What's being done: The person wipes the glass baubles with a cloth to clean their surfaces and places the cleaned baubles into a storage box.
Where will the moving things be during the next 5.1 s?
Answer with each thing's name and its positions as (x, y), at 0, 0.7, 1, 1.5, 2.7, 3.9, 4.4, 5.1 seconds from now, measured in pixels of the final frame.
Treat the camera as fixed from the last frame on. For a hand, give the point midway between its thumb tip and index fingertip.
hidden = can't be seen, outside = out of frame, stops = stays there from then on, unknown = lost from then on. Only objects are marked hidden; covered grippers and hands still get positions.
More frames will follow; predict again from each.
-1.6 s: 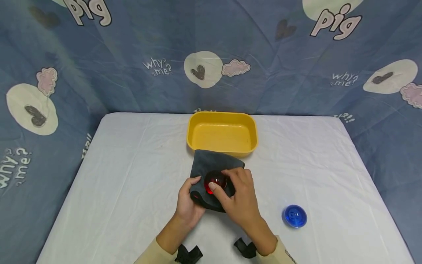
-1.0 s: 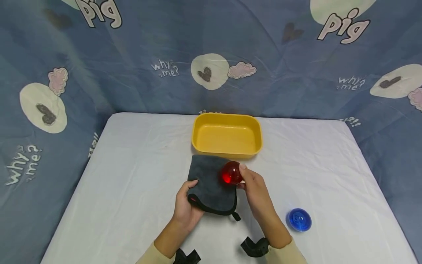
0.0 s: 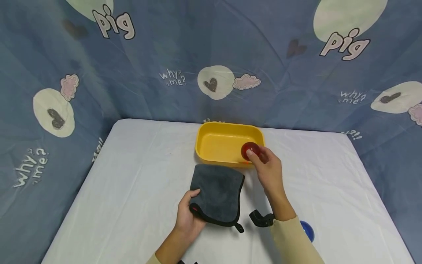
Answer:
red glass bauble: (250, 152) (241, 151) (240, 152) (238, 154) stops
right hand: (245, 148) (233, 149) (232, 150) (229, 154) (227, 155) (231, 148) (253, 159) (281, 200)

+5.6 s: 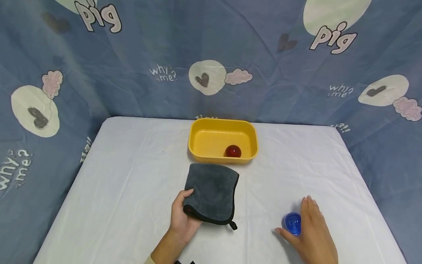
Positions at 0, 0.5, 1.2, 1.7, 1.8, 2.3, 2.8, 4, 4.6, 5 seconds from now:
blue glass bauble: (293, 223) (293, 223) (278, 222) (263, 205) (257, 203) (228, 193) (223, 186) (224, 184) (224, 185) (221, 181)
dark grey cloth: (212, 193) (212, 192) (212, 194) (213, 194) (213, 195) (213, 193) (212, 184) (212, 178) (209, 179) (207, 178)
left hand: (191, 181) (192, 181) (191, 183) (193, 183) (193, 183) (198, 183) (202, 176) (203, 174) (202, 177) (199, 174)
right hand: (283, 213) (284, 219) (269, 215) (250, 198) (245, 194) (220, 186) (215, 176) (212, 178) stops

